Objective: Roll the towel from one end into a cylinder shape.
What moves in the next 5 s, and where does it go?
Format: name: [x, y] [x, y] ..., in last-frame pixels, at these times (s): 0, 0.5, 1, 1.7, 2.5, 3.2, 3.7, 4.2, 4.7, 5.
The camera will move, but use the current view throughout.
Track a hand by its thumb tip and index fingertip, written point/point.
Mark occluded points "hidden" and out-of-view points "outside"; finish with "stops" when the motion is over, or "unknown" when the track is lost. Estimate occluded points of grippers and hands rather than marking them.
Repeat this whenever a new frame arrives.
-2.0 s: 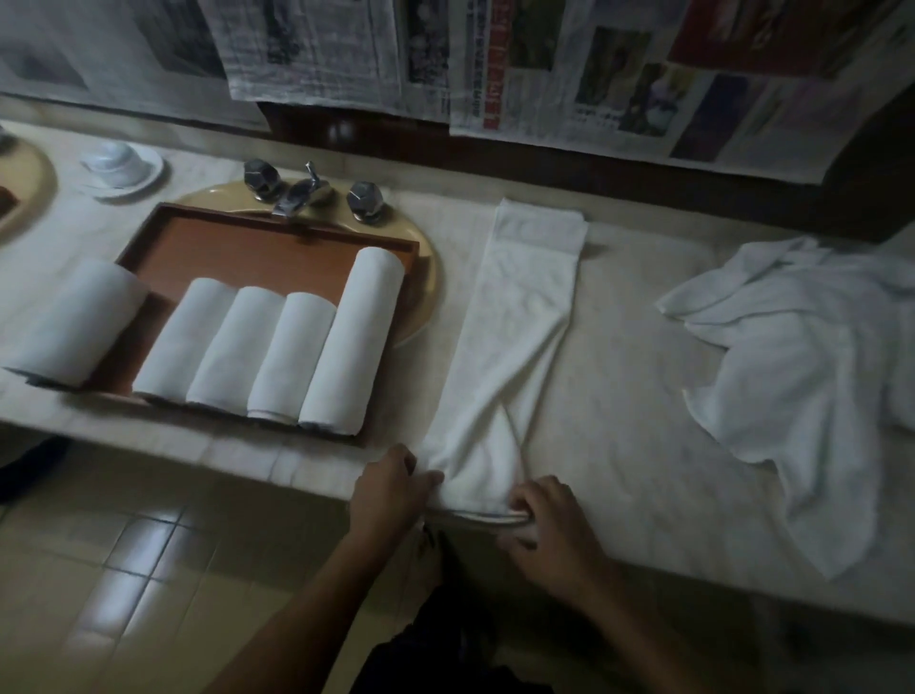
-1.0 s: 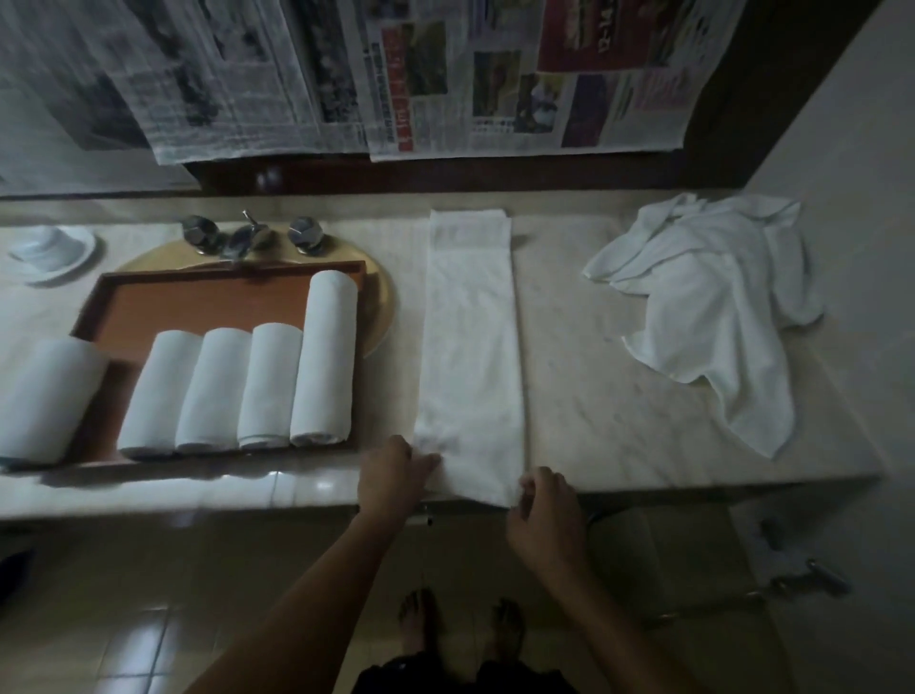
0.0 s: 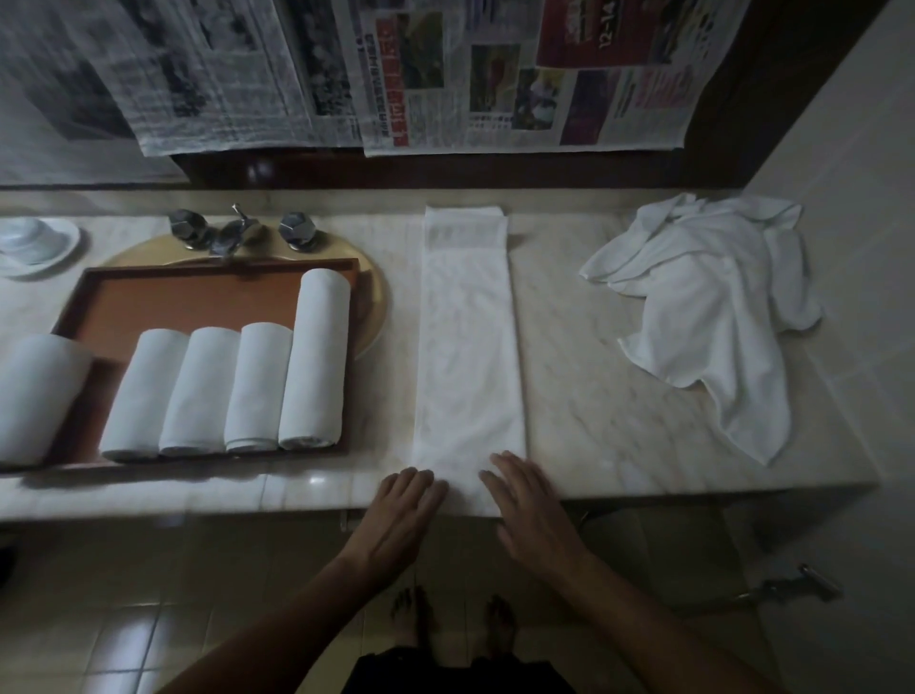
left hand: [422, 524]/[444, 491] [436, 518]/[443, 510] [428, 504]/[433, 499] [424, 530]/[445, 514] [430, 478]/[432, 470] [422, 496]/[437, 483] [432, 473]/[437, 469] [455, 498]/[462, 454] [429, 516]/[463, 459] [435, 516]/[458, 482]
right hand: [509, 527]/[489, 479] [535, 497]/[506, 483] [532, 493]/[527, 495] [527, 504]/[510, 501] [527, 473]/[521, 465] [535, 491]/[510, 469] [531, 467]/[521, 462] [527, 505]/[508, 468] [538, 512]/[513, 469] [545, 505]/[520, 479]

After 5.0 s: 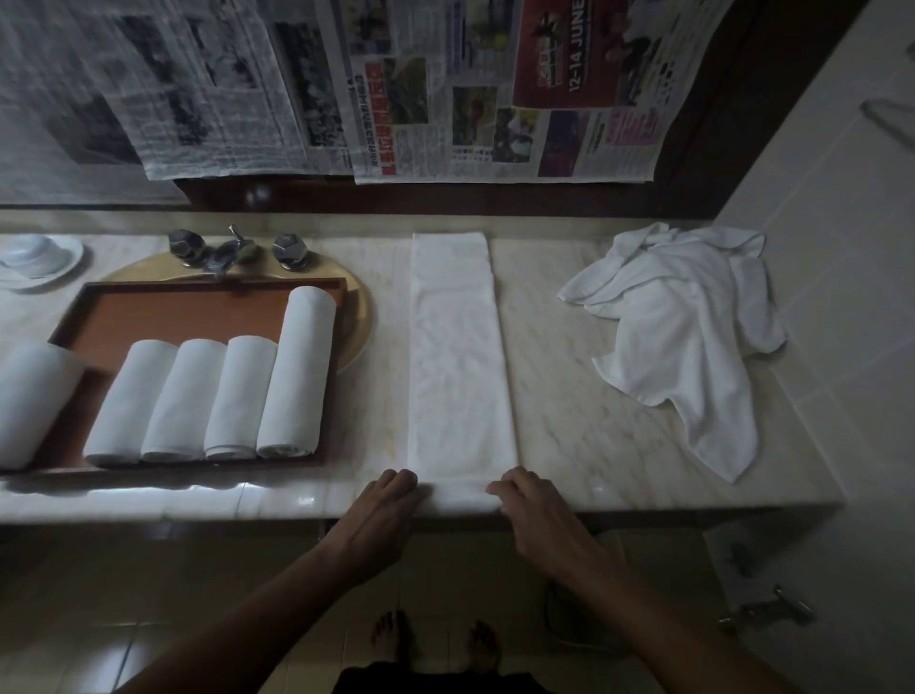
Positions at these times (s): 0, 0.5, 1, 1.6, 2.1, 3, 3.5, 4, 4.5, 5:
white hand towel: [459, 375] [460, 369] [461, 364] [462, 358] [456, 369] [441, 343] [451, 374] [454, 376] [453, 366] [453, 363]
left hand: [406, 525]/[430, 492] [409, 487]/[414, 480] [416, 467]/[412, 444] [447, 483]/[453, 443] [454, 482]/[456, 452] [444, 448]/[446, 428] [418, 500]/[423, 472] [412, 470]/[413, 464] [435, 481]/[432, 442] [410, 474]/[438, 428]
right hand: [514, 516]/[490, 491] [510, 473]/[497, 465] [503, 516]/[479, 477] [501, 474]/[479, 440] [415, 356]/[418, 330] [460, 436]/[459, 424] [502, 501]/[491, 472] [500, 461]/[496, 459] [498, 493]/[479, 444] [491, 477]/[482, 431]

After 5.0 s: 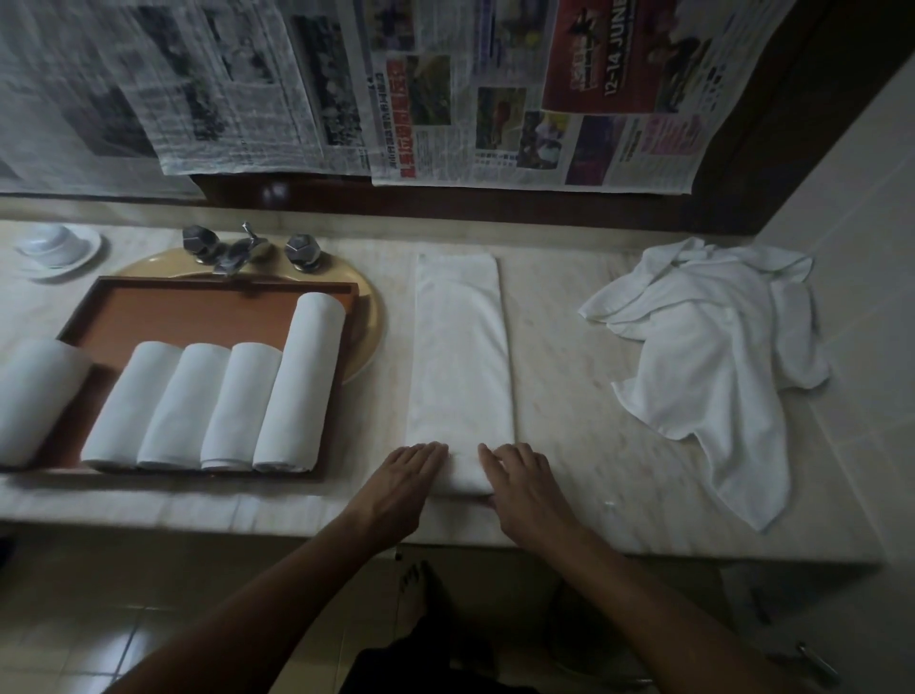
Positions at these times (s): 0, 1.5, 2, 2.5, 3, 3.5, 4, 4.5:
white hand towel: [462, 381] [464, 398] [468, 414] [470, 406] [467, 402] [472, 435] [470, 426] [471, 419]
left hand: [410, 496]/[442, 449] [437, 499]/[445, 448] [438, 495]/[437, 471] [454, 482]/[440, 431] [434, 491]/[447, 435] [454, 509]/[446, 481] [457, 472]/[441, 459] [469, 493]/[455, 435]
right hand: [495, 504]/[489, 454] [492, 494]/[483, 452] [502, 480]/[497, 479] [486, 508]/[479, 453] [492, 493]/[479, 439] [480, 515]/[488, 483] [496, 526]/[484, 467] [478, 449]/[484, 441]

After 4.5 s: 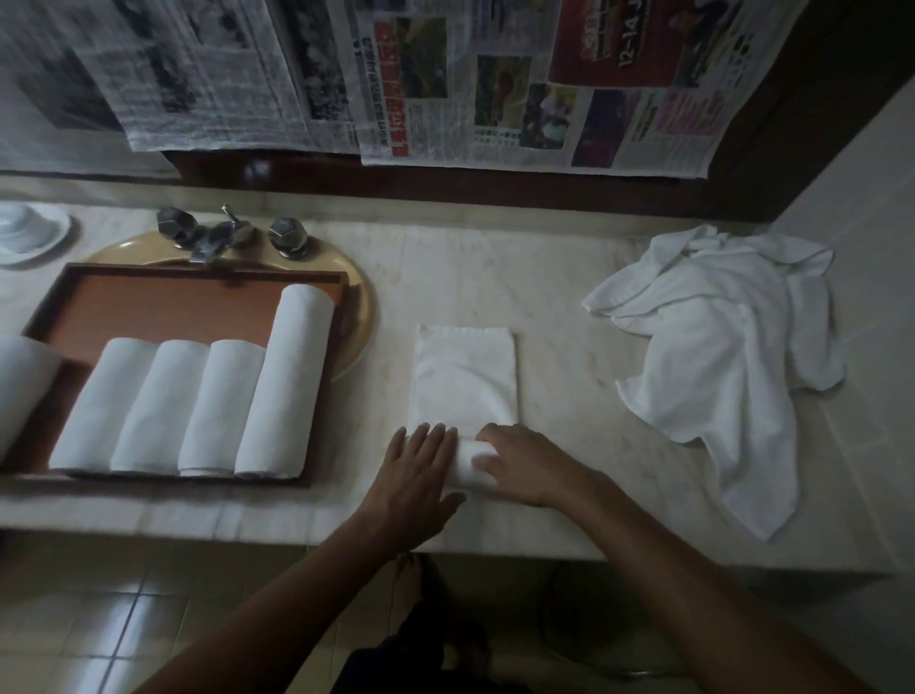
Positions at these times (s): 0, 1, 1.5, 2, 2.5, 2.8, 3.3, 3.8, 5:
white hand towel: [465, 421] [465, 416] [459, 411] [472, 436] [472, 424] [467, 414] [468, 394] [464, 381] [397, 392]
left hand: [462, 498]/[448, 437] [452, 483]/[452, 434] [446, 480]/[453, 426] [444, 498]/[448, 454] [449, 451]/[450, 423] [450, 414]/[416, 431] [455, 436]/[461, 408] [459, 371]/[441, 361] [366, 397]/[353, 362]
right hand: [471, 453]/[478, 443] [481, 353]/[494, 325] [491, 500]/[480, 428] [492, 497]/[491, 450] [487, 497]/[488, 436] [467, 460]/[491, 422] [477, 404]/[483, 391] [484, 431]/[484, 361] [433, 402]/[421, 381]

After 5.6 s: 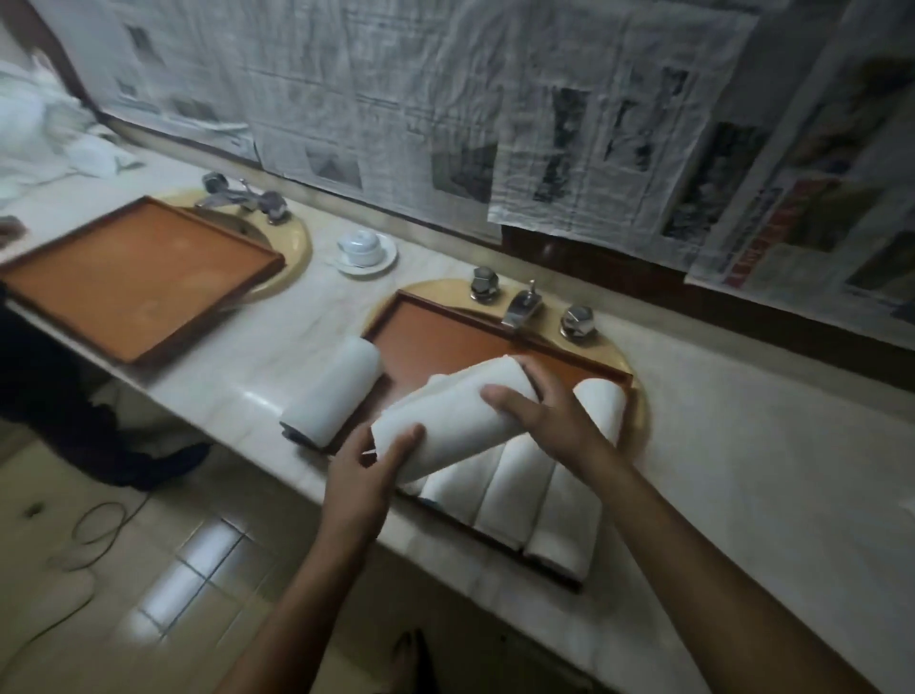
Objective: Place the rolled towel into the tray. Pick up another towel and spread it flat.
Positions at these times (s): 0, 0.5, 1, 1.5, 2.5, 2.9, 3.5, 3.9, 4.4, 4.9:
white hand towel: [455, 416] [365, 417] [359, 414] [366, 407] stops
white hand towel: outside outside outside outside outside outside outside outside [823, 646] outside
left hand: [419, 429]/[407, 416] [335, 421]/[328, 446] [336, 449]/[318, 439] [323, 441]/[317, 424] [871, 592]/[899, 591] outside outside outside/[890, 514] outside/[904, 617] outside
right hand: [485, 389]/[493, 369] [356, 359]/[389, 360] [378, 372]/[380, 353] [406, 374]/[405, 357] outside outside outside outside [911, 622]/outside outside

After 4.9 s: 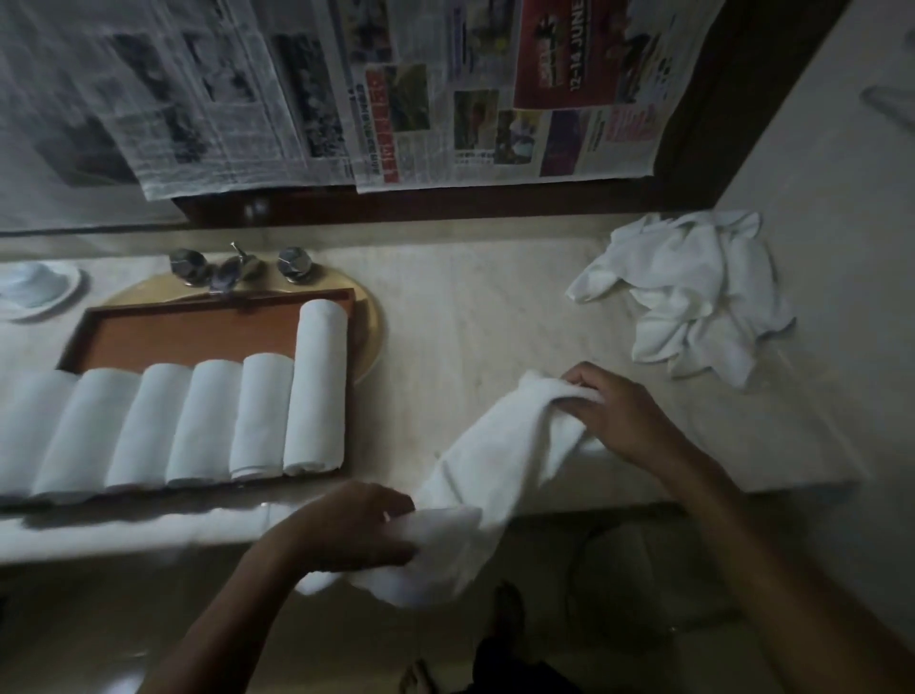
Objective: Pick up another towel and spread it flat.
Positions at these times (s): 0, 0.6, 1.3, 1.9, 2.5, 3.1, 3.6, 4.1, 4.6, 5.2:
white hand towel: [479, 494] [433, 546] [378, 573] [409, 544] [432, 537] [451, 570] [372, 597] [427, 632] [520, 515] [510, 373]
left hand: [418, 547]/[412, 533] [399, 502]/[394, 487] [375, 478]/[377, 455] [311, 432]/[255, 446] [281, 437]/[240, 442] [387, 450]/[421, 442] [334, 455]/[327, 471] [328, 580]/[328, 605] [392, 439]/[391, 455] [400, 230]/[394, 237]
right hand: [558, 398]/[563, 400] [487, 455]/[514, 466] [400, 413]/[397, 410] [492, 446]/[507, 433] [591, 406]/[592, 405] [467, 440]/[469, 372] [457, 487]/[468, 500] [563, 578]/[571, 594] [639, 415]/[644, 433] [582, 221]/[598, 237]

